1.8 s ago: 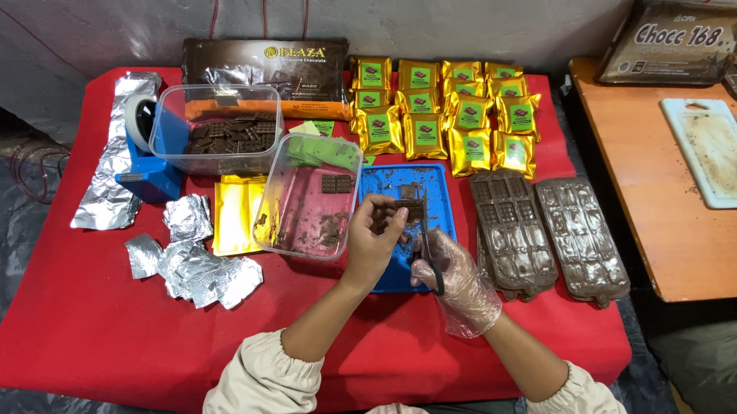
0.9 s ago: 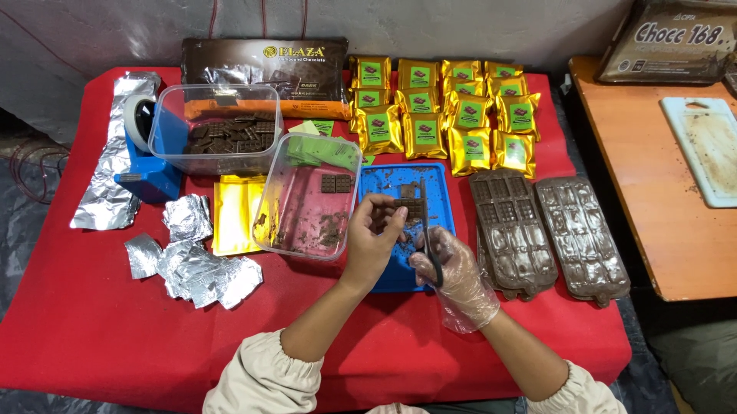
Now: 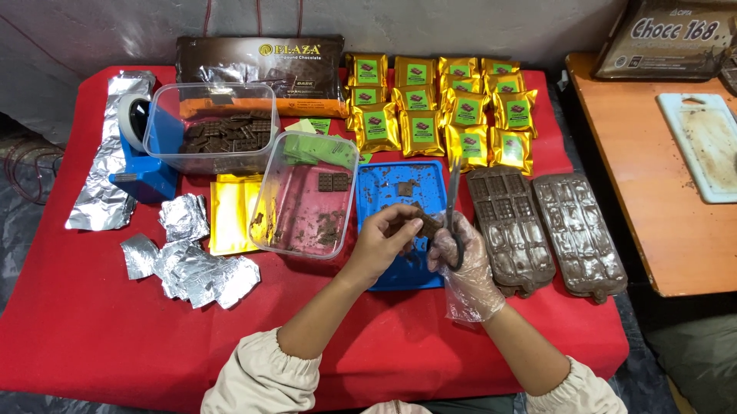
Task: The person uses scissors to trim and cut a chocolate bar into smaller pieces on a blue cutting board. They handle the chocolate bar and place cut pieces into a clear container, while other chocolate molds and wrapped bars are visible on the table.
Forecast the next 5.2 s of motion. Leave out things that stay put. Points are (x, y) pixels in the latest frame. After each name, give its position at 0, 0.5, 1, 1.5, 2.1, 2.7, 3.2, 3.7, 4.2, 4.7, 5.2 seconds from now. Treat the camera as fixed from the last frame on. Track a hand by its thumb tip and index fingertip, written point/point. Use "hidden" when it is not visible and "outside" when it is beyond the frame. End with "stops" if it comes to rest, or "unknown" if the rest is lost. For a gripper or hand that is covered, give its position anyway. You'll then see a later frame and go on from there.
black-handled scissors: (450, 214) (457, 214) (455, 215) (425, 236) (422, 241) (422, 238) (422, 236) (430, 231) (424, 242) stops
small molded chocolate bar: (427, 224) (429, 222) (428, 217) (406, 200) (408, 203) stops
left hand: (416, 219)/(423, 216) (424, 223)/(423, 213) (423, 224)/(421, 218) (400, 207)/(399, 203) (402, 209)/(400, 204) (403, 209)/(401, 205) (402, 209)/(400, 206) (391, 208)/(395, 204) (398, 204)/(402, 207) stops
right hand: (436, 230)/(440, 226) (439, 226)/(439, 224) (434, 229)/(438, 229) (406, 261)/(405, 245) (400, 266)/(403, 255) (401, 262)/(408, 251) (400, 260)/(409, 255) (408, 250)/(417, 247) (405, 266)/(404, 257) (404, 266)/(405, 257) (405, 266)/(410, 261)

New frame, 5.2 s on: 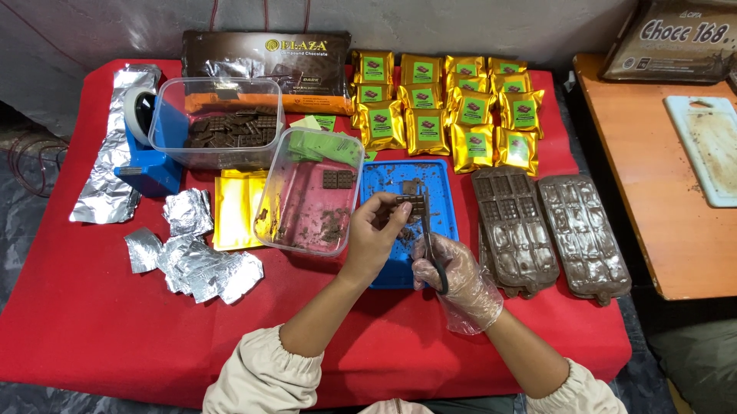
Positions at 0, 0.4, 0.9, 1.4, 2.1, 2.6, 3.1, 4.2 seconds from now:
right hand: (410, 264)/(415, 260) (409, 263)/(417, 263) (410, 253)/(420, 253) (417, 269)/(413, 260) (414, 270)/(415, 260) (413, 266)/(420, 262) (412, 263)/(420, 260) (429, 262)/(419, 261)

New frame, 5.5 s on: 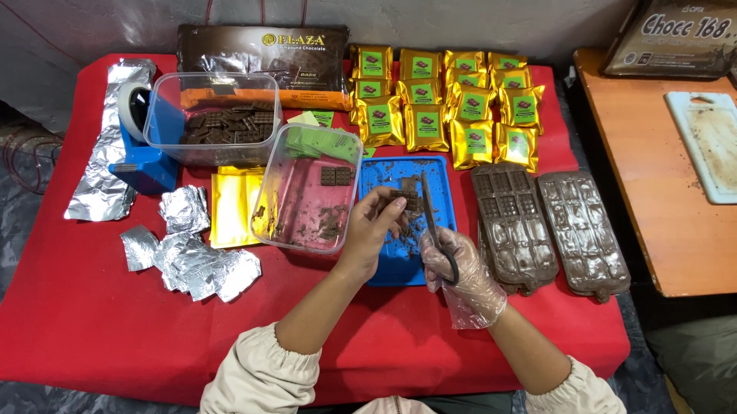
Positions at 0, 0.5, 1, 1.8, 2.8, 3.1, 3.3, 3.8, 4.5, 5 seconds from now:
black-handled scissors: (432, 228) (430, 235) (428, 234) (428, 229) (429, 234) (427, 233) (426, 231) (457, 214) stops
small molded chocolate bar: (410, 202) (412, 202) (412, 203) (410, 204) (410, 202) (410, 203) (409, 203) (429, 226) (428, 220) (425, 216)
left hand: (399, 199)/(404, 199) (406, 203)/(405, 203) (406, 205)/(401, 212) (407, 202)/(404, 209) (404, 202)/(403, 202) (405, 202)/(403, 202) (404, 202)/(404, 200) (428, 227)/(433, 221) (429, 221)/(431, 215) (430, 219)/(423, 210)
right hand: (420, 252)/(426, 252) (423, 256)/(413, 252) (421, 258)/(417, 255) (415, 248)/(422, 249) (421, 259)/(417, 256) (415, 258)/(419, 257) (413, 252)/(419, 253) (445, 226)/(445, 232) (445, 221)/(446, 223) (440, 226)/(441, 228)

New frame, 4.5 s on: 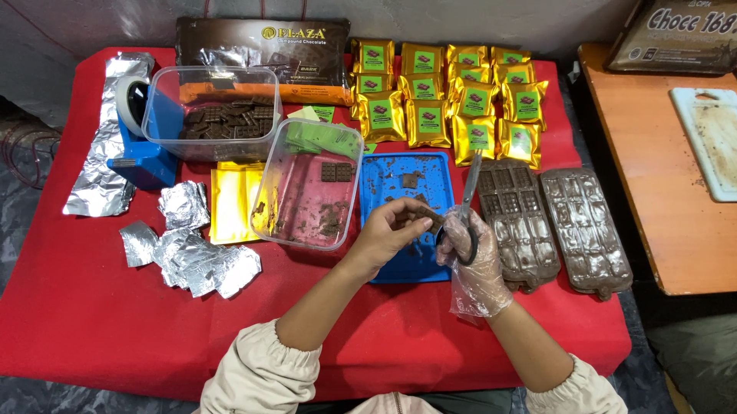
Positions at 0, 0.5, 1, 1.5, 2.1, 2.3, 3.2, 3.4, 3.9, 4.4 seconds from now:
black-handled scissors: (465, 209) (460, 209) (446, 219) (430, 237) (429, 236) (430, 235) (430, 234) (430, 232) (454, 214) (445, 220)
small molded chocolate bar: (430, 217) (427, 213) (422, 200) (416, 195) (416, 196) (417, 197) (417, 196) (417, 197) (425, 212) (420, 201)
left hand: (431, 218)/(433, 212) (431, 216)/(425, 207) (416, 204)/(414, 198) (409, 200)/(408, 195) (407, 200)/(408, 196) (408, 200)/(407, 196) (410, 200)/(410, 196) (410, 201)/(409, 196) (416, 211)/(422, 209) (417, 206)/(416, 199)
right hand: (447, 218)/(447, 220) (442, 223)/(442, 225) (423, 237)/(429, 231) (411, 261)/(411, 251) (407, 260)/(411, 254) (404, 258)/(411, 258) (405, 258)/(413, 257) (404, 257)/(414, 257) (432, 229)/(434, 229) (421, 238)/(426, 228)

